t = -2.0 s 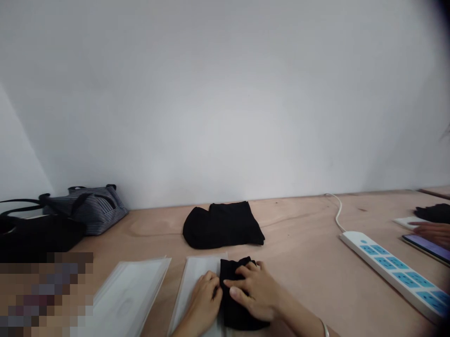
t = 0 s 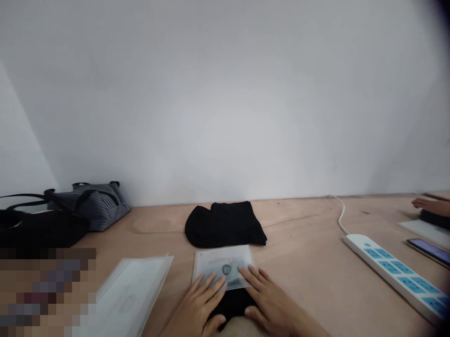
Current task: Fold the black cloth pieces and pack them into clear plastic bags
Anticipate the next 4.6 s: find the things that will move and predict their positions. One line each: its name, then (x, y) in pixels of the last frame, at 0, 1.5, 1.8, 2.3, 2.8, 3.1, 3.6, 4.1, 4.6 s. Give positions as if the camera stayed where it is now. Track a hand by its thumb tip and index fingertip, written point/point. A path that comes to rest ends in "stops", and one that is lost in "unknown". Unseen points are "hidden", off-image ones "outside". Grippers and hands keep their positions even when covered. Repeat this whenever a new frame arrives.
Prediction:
black cloth piece: (231, 298) (232, 279) (229, 278) (240, 288) (242, 283) (291, 290) (311, 271) stops
clear plastic zip bag: (225, 272) (230, 276) (228, 277) (241, 287) (243, 284) (291, 291) (313, 271) stops
left hand: (223, 318)/(233, 288) (188, 309)/(196, 315) (193, 304)/(201, 312) (205, 314)/(218, 290) (213, 320)/(211, 279) (213, 327)/(216, 283) (210, 284)/(216, 269) (208, 244)/(208, 241) (206, 244)/(206, 248)
right hand: (249, 316)/(238, 283) (192, 313)/(199, 313) (210, 308)/(216, 314) (273, 330)/(277, 320) (232, 325)/(219, 292) (257, 315)/(258, 277) (262, 254)/(257, 246) (255, 241)/(252, 244) (260, 243)/(254, 242)

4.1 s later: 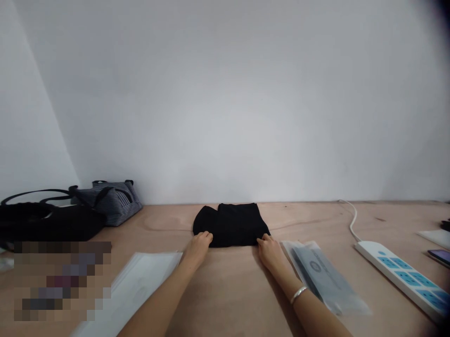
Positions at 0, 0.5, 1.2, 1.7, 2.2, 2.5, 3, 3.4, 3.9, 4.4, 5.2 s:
black cloth piece: (231, 226) (232, 226) (231, 291) (232, 295) (239, 305) (235, 288) (234, 290) (232, 289) (249, 285) (248, 283) (234, 282)
left hand: (214, 244)/(215, 241) (213, 244)/(212, 247) (226, 303)/(229, 274) unknown
right hand: (262, 243)/(258, 246) (267, 245)/(260, 244) (248, 299)/(243, 270) outside (311, 322)/(288, 312) (275, 264)/(264, 258) (248, 295)/(246, 269) (222, 304)/(221, 275) (219, 303)/(218, 271) (272, 278)/(276, 256) (218, 292)/(212, 263)

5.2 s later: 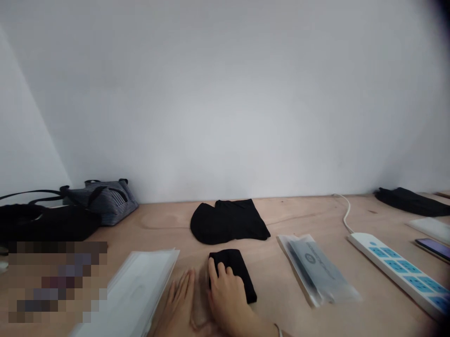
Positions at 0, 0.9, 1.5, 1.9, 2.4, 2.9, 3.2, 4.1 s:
black cloth piece: (233, 276) (227, 280) (235, 293) (232, 292) (247, 279) (249, 273) (253, 269) (248, 284)
clear plastic zip bag: (132, 292) (132, 292) (132, 292) (132, 292) (133, 293) (202, 297) (210, 292) (210, 289)
left hand: (209, 321)/(197, 273) (216, 312)/(230, 277) (214, 268)/(215, 258) (224, 288)/(225, 262) (162, 278)/(155, 288) (220, 272)/(218, 283) (227, 271)/(229, 280) (225, 268)/(229, 279)
right hand: (217, 286)/(211, 258) (256, 298)/(232, 278) (258, 282)/(241, 261) (237, 308)/(230, 273) (244, 295)/(241, 266) (245, 298)/(236, 269) (248, 275)/(242, 254) (233, 304)/(227, 268)

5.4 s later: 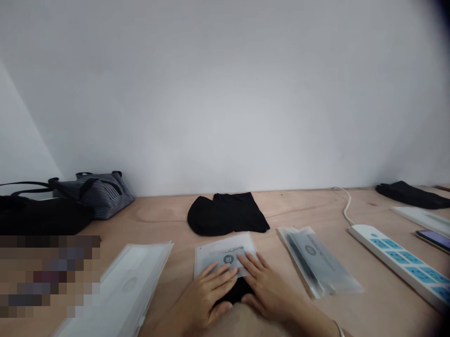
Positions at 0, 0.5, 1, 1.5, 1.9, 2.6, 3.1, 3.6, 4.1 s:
black cloth piece: (233, 284) (232, 282) (233, 269) (230, 266) (232, 263) (235, 266) (230, 270) (229, 264) (312, 245)
clear plastic zip bag: (227, 261) (230, 263) (231, 263) (229, 264) (232, 261) (234, 266) (229, 269) (229, 264) (313, 246)
left hand: (229, 310)/(241, 279) (223, 306)/(233, 275) (214, 282)/(224, 280) (198, 303)/(217, 273) (191, 288)/(197, 297) (195, 282)/(194, 297) (227, 300)/(229, 262) (209, 273)/(212, 253) (208, 268)/(213, 258)
right hand: (246, 304)/(238, 275) (253, 293)/(243, 279) (258, 278)/(254, 283) (244, 289)/(240, 276) (196, 294)/(199, 294) (269, 292)/(271, 299) (241, 315)/(228, 263) (238, 282)/(222, 266) (295, 248)/(287, 230)

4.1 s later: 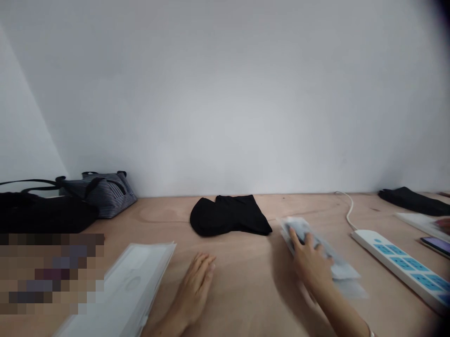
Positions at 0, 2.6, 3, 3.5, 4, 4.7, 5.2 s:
black cloth piece: (231, 216) (235, 293) (230, 277) (234, 277) (235, 275) (240, 269) (242, 269)
right hand: (298, 251)/(289, 232) (310, 324)/(286, 307) (268, 247)/(260, 240) (248, 286)/(246, 258) (222, 292)/(225, 260) (256, 259)/(251, 246) (269, 257)/(268, 238)

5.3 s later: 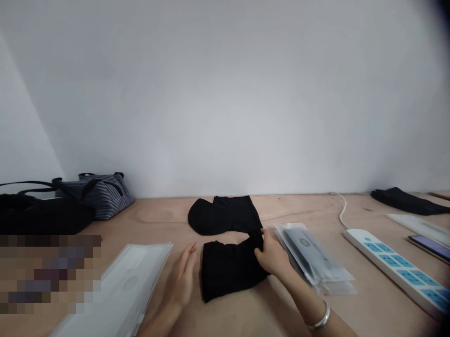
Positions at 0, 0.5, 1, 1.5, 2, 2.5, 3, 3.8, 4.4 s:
black cloth piece: (234, 268) (222, 266) (229, 269) (232, 267) (230, 275) (232, 276) (244, 269) (251, 267) (245, 275)
clear plastic zip bag: (125, 287) (125, 287) (125, 287) (125, 287) (125, 287) (125, 287) (127, 288) (208, 284) (207, 285)
left hand: (192, 255)/(196, 243) (184, 250)/(191, 245) (222, 292)/(225, 281) (218, 285)/(221, 259) (223, 280)/(227, 255) (201, 261)/(202, 253) (158, 262)/(152, 275) (224, 263)/(227, 270) (225, 261)/(228, 273)
right hand: (260, 250)/(260, 232) (204, 276)/(208, 247) (252, 288)/(240, 270) (253, 264)/(245, 256) (239, 280)/(232, 256) (237, 280)/(236, 264) (238, 308)/(230, 260) (252, 269)/(242, 246) (235, 286)/(228, 262)

